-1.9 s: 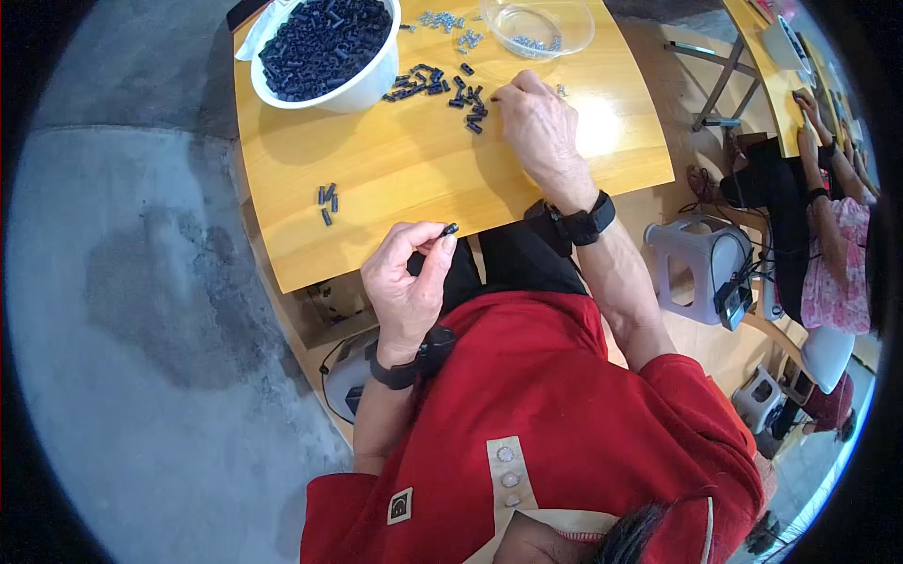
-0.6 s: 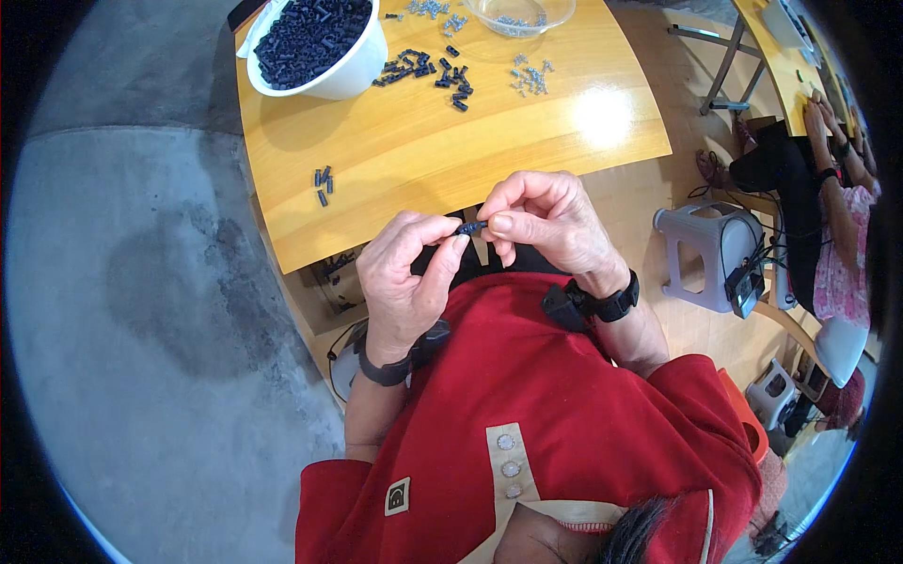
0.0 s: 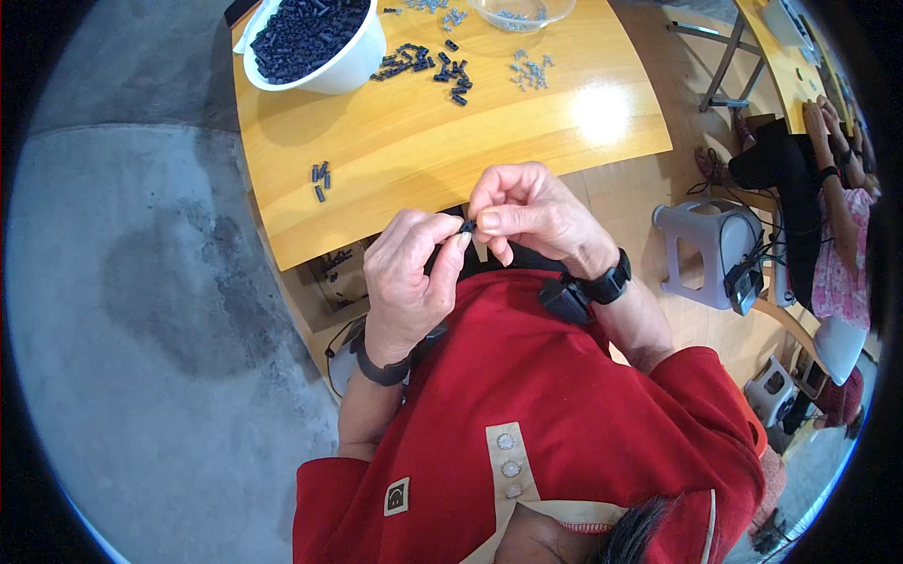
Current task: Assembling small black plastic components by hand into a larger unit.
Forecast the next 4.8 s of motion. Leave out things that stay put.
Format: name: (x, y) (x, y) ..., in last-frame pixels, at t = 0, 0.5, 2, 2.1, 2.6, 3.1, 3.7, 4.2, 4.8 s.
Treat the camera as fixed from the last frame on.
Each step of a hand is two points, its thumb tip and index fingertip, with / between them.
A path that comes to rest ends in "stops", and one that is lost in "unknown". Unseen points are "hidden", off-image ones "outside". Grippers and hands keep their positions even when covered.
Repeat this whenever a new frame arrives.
black plastic sleeve: (466, 227) (468, 230) (310, 193) stops
black plastic sleeve: (459, 99) (459, 99) (459, 99) (459, 99) (457, 99) (465, 125) (491, 151) (496, 172) (462, 192)
left hand: (460, 234)/(456, 226) (464, 237)/(461, 219) (314, 199)/(305, 196) (319, 197)/(311, 189) (315, 198)/(301, 189) outside outside (410, 275)/(402, 272) (459, 205)/(455, 182)
right hand: (482, 211)/(471, 212) (484, 212)/(460, 232) (475, 154)/(476, 168) (485, 147)/(487, 159) (472, 107)/(472, 98) (476, 130)/(481, 126) (497, 157)/(503, 155) (501, 179)/(501, 165) (478, 193)/(463, 201)

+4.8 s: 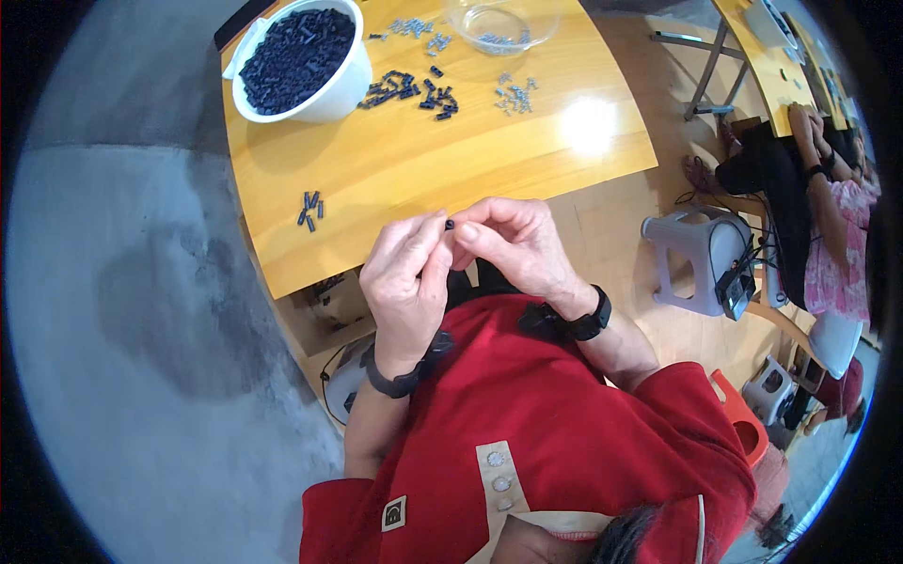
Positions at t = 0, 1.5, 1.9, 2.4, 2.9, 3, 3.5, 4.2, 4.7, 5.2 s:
black plastic sleeve: (449, 224) (447, 219) (459, 238) (460, 249) (447, 245) (435, 234) (410, 218) (411, 211) (432, 219) (459, 238)
small silver metal piece: hidden (493, 187) (473, 230) hidden hidden hidden hidden hidden hidden hidden
black plastic insert: hidden hidden hidden hidden hidden hidden (452, 109) (456, 113) (467, 186) (484, 220)
left hand: (447, 235)/(442, 213) (441, 227)/(439, 215) (449, 247)/(446, 234) (450, 253)/(449, 242) (444, 249)/(443, 240) (433, 243)/(430, 234) (412, 229)/(409, 219) (414, 222)/(409, 213) (431, 229)/(427, 218) (453, 246)/(448, 234)
right hand: (464, 224)/(451, 231) (504, 179)/(500, 174) (486, 227)/(475, 225) (475, 243)/(473, 237) (462, 232)/(458, 236) (450, 220)/(448, 227) (472, 106)/(471, 97) (462, 103)/(466, 97) (476, 184)/(462, 172) (502, 219)/(491, 206)

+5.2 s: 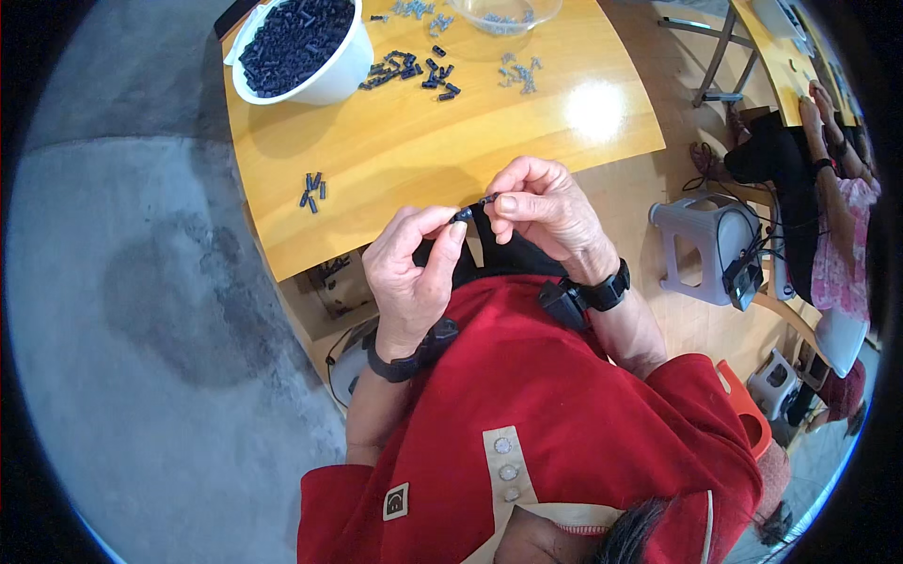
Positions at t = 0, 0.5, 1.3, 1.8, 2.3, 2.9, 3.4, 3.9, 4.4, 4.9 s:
black plastic sleeve: (461, 216) (466, 222) (475, 227) (477, 227) hidden hidden (338, 222) (313, 206) stops
black plastic insert: (488, 199) (484, 216) (485, 225) (488, 224) hidden hidden hidden hidden hidden hidden
black plastic sleeve: (446, 96) (446, 96) (446, 96) (446, 96) (446, 96) (446, 96) (446, 96) (446, 96) (447, 114) (459, 201)
left hand: (456, 225)/(451, 212) (458, 230)/(455, 218) (466, 234)/(465, 227) (462, 234)/(462, 221) (462, 238)/(472, 208) (465, 239)/(464, 226) (346, 226)/(336, 224) (329, 208)/(318, 220) (340, 211)/(331, 222) (445, 216)/(441, 197)
right hand: (506, 198)/(495, 185) (505, 212)/(497, 204) (497, 220)/(491, 214) (499, 205)/(461, 220) (483, 219)/(468, 229) (464, 235)/(462, 242) (439, 201)/(442, 207) (469, 115)/(470, 110) (456, 120)/(456, 110) (474, 202)/(462, 192)

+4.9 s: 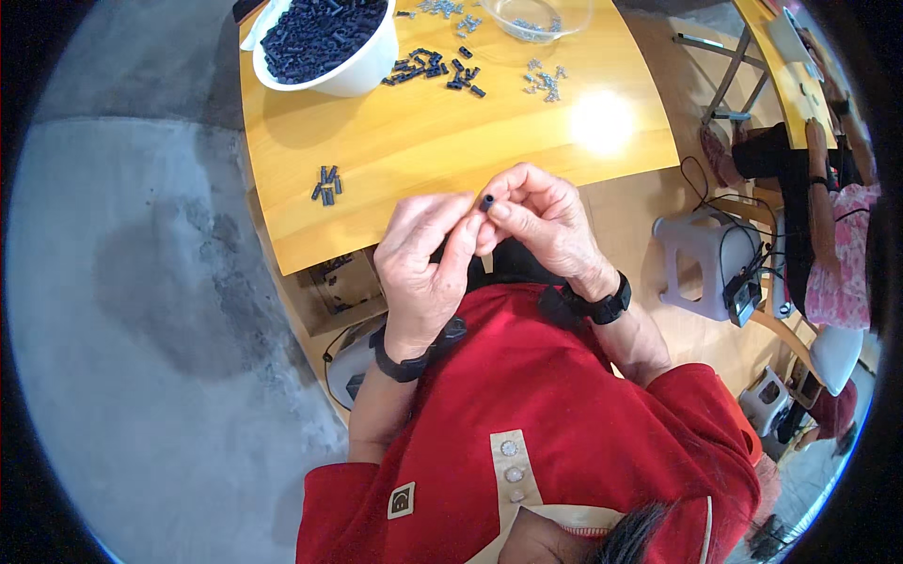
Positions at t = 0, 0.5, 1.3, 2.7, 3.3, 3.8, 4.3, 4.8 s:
black plastic sleeve: (485, 203) (476, 202) (464, 200) (497, 215) (500, 238) (479, 231) (458, 218) (455, 213)
small silver metal piece: hidden hidden (552, 98) (525, 203) hidden hidden hidden hidden
left hand: (469, 218)/(466, 198) (472, 219)/(468, 199) (464, 209)/(457, 201) (490, 223)/(485, 213) (491, 240)/(492, 235) (478, 238)/(471, 233) (460, 226)/(452, 220) (457, 222)/(450, 216)
right hand: (498, 206)/(486, 194) (490, 208)/(477, 207) (573, 117)/(563, 99) (538, 194)/(534, 200) (513, 234)/(517, 225) (494, 179)/(499, 184) (491, 96)/(487, 90) (483, 94)/(477, 83)

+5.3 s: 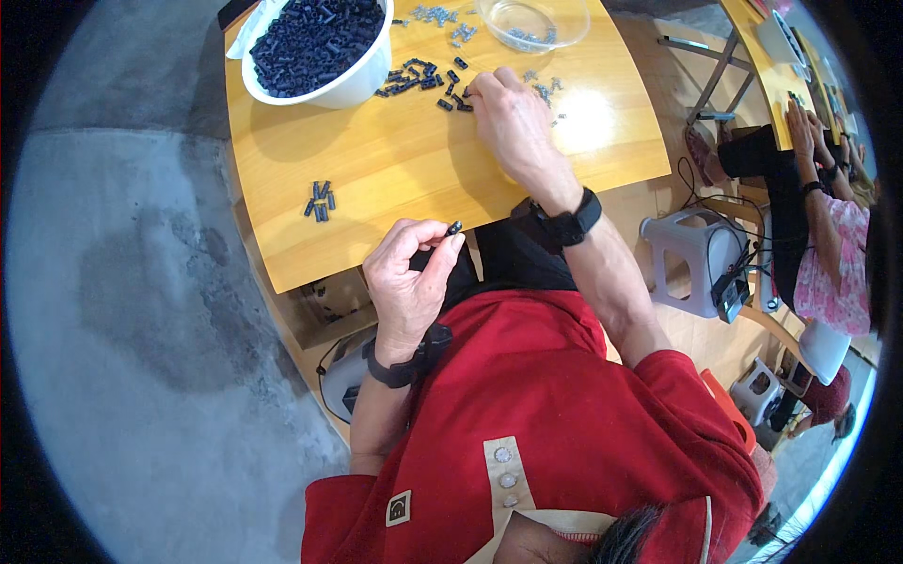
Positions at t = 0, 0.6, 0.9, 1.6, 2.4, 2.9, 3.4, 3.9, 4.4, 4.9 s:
black plastic sleeve: (465, 233) (479, 238) (488, 245) (492, 252) (495, 250) (495, 251) (492, 256) (454, 243) (420, 233) hidden
black plastic insert: (467, 94) (499, 226) (510, 235) (508, 253) (504, 245) (503, 247) hidden hidden hidden hidden
right hand: (483, 99)/(482, 92) (512, 224)/(500, 214) (523, 234)/(515, 227) (523, 251)/(520, 248) (532, 216)/(510, 227) (520, 233)/(505, 245) (509, 249)/(500, 259) (492, 255)/(484, 264) (461, 233)/(458, 255) (520, 161)/(525, 166)

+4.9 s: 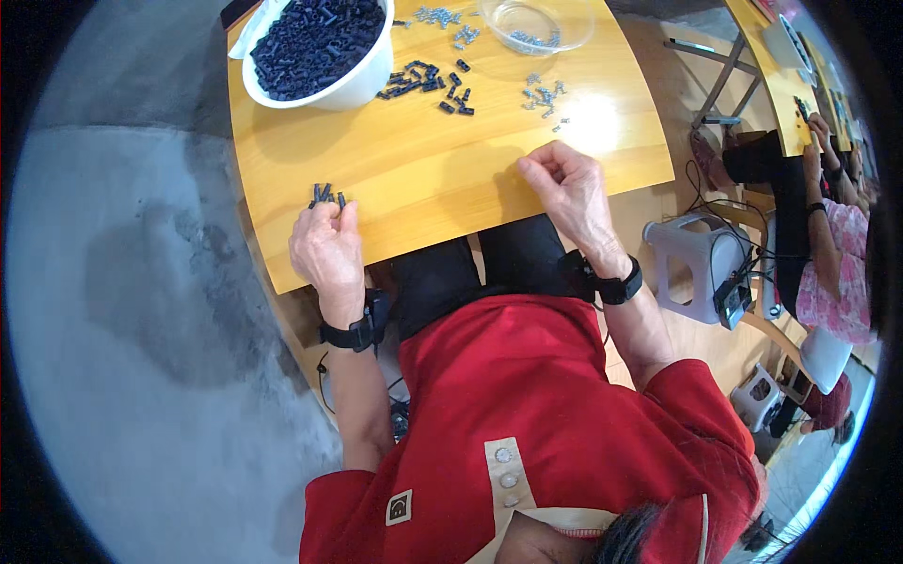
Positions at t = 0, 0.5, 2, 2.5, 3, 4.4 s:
black plastic sleeve: (466, 111) (470, 108) (494, 240) (482, 224) (481, 224) (468, 251)
left hand: (350, 207)/(339, 216) (359, 202)/(348, 218) (483, 244)/(484, 228) (469, 230)/(469, 223) (470, 231)/(468, 223) (457, 253)/(455, 246)
right hand: (522, 165)/(528, 169) (484, 117)/(484, 112) (504, 246)/(503, 233) (581, 130)/(578, 120) (578, 130)/(574, 121) (479, 250)/(477, 241)

